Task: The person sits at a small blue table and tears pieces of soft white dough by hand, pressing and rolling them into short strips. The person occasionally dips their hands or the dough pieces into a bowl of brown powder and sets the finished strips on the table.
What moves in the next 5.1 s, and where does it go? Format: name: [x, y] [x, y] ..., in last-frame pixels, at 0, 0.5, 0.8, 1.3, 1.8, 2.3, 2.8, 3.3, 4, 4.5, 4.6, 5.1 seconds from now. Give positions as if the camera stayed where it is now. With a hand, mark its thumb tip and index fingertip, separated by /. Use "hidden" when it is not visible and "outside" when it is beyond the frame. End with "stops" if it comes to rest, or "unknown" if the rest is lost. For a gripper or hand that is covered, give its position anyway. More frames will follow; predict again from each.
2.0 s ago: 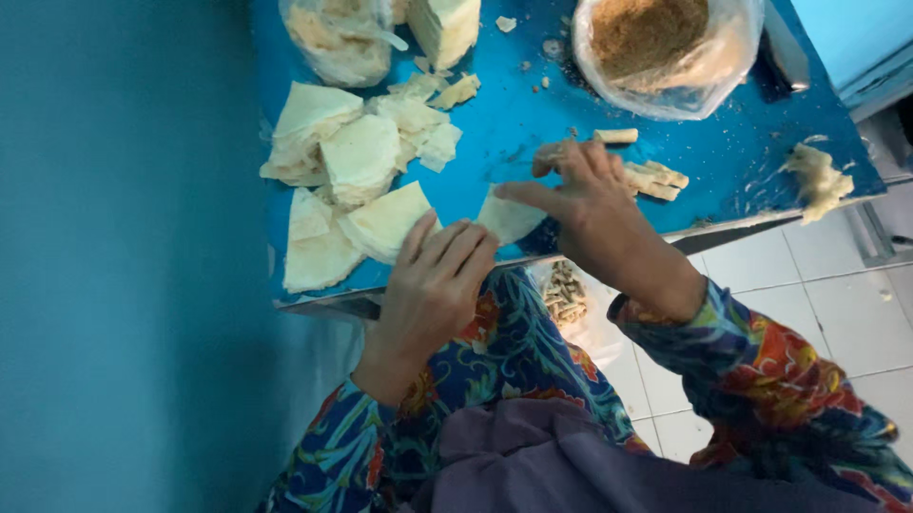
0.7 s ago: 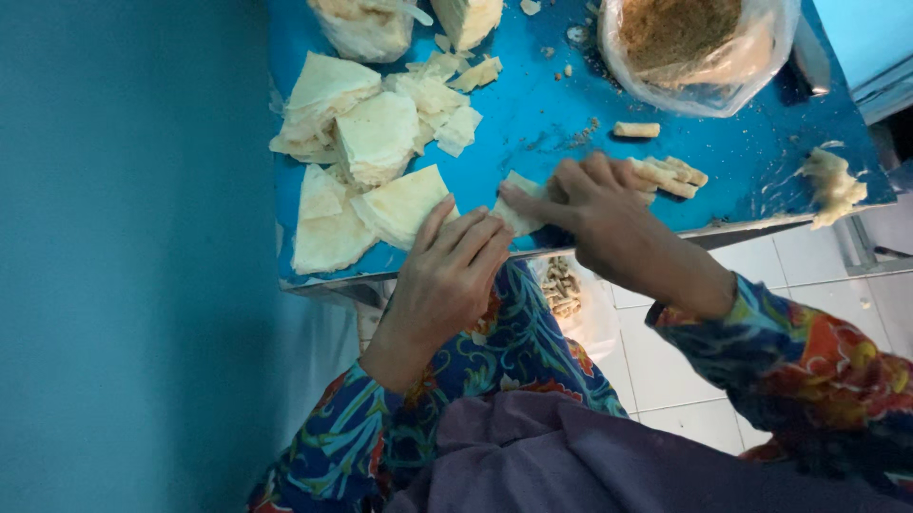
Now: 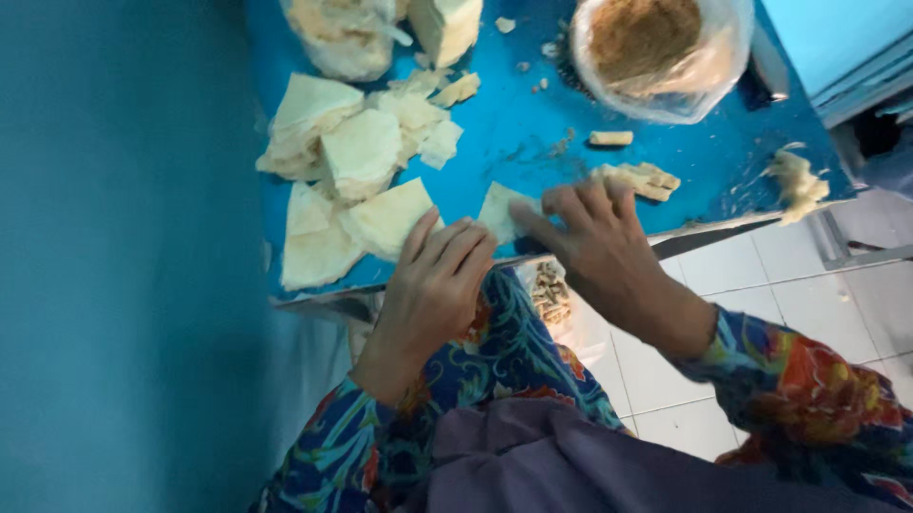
left hand: [489, 262]/[491, 239] [486, 263]/[480, 237] [484, 262]/[471, 232] [484, 248]/[466, 224] [481, 240]/[468, 227] [477, 231]/[479, 228] [479, 242]/[482, 220] [491, 247]/[487, 222] [493, 259]/[500, 230] [498, 232]/[501, 210] [498, 227]/[500, 211] [497, 231]/[499, 203]
right hand: [579, 239]/[526, 206] [619, 52]/[616, 35] [602, 58]/[597, 24] [619, 73]/[633, 36] [506, 224]/[504, 208] [531, 220]/[511, 196] [543, 205]/[536, 182] [538, 207]/[528, 179] [524, 211]/[513, 174] [529, 240]/[513, 191] [521, 236]/[506, 190] [511, 215]/[488, 154]

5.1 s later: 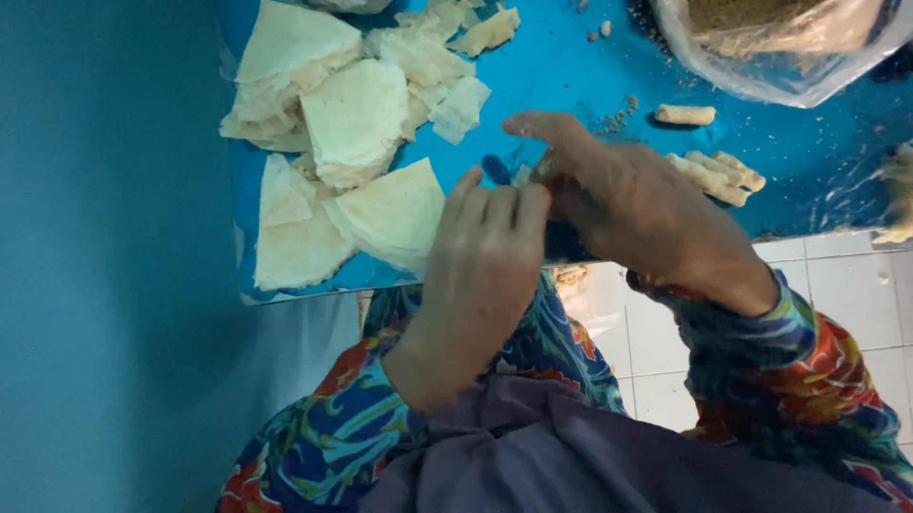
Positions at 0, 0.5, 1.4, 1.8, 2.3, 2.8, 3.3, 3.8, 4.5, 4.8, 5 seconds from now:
thin white dough wrapper: [534, 181] [537, 195] [532, 189] [538, 179] [561, 172] [586, 164] [704, 141] stops
thin white dough wrapper: hidden hidden hidden hidden hidden hidden hidden [418, 196] [516, 132] [619, 109] [527, 205]
left hand: [521, 222]/[527, 188] [526, 211]/[528, 202] [506, 185]/[517, 191] [505, 196]/[510, 180] [529, 217]/[520, 158] [418, 239]/[403, 196] [413, 220]/[414, 207] [409, 209]/[390, 178] [394, 204]/[374, 166] [405, 205]/[389, 165] [500, 236]/[500, 209]
right hand: [541, 205]/[521, 128] [545, 207]/[526, 127] [555, 189]/[536, 95] [545, 205]/[537, 138] [575, 230]/[535, 163] [584, 174]/[613, 88] [526, 230]/[525, 154] [435, 203]/[421, 114] [548, 120]/[538, 45] [621, 137]/[634, 83] [588, 224]/[528, 172]

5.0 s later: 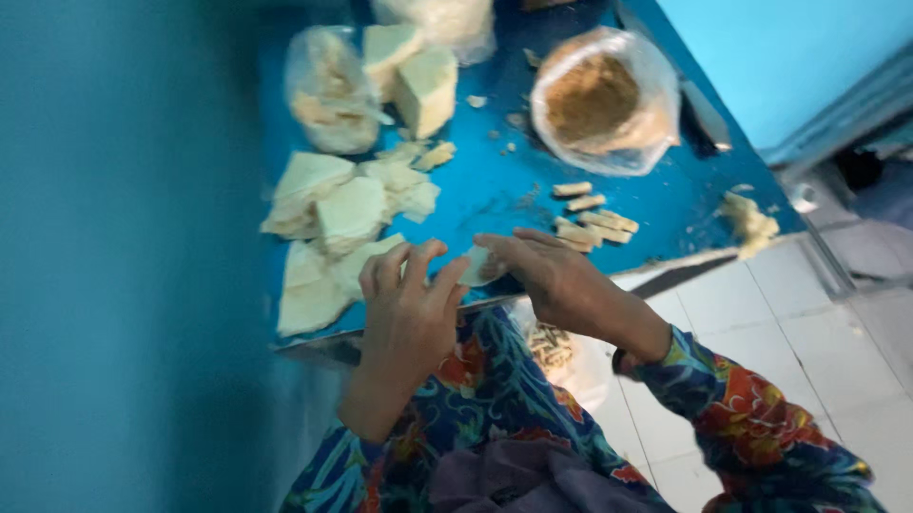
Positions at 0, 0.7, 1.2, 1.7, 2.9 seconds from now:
thin white dough wrapper: [481, 265] [488, 275] [499, 272] stops
left hand: [463, 288]/[459, 267] [471, 318]/[469, 298] [483, 314]/[481, 295] [489, 314]/[488, 300] [482, 313]/[479, 303]
right hand: [528, 273]/[475, 239] [760, 246]/[734, 225] [605, 271]/[545, 250] [549, 253]/[504, 231] [627, 167]/[586, 157]

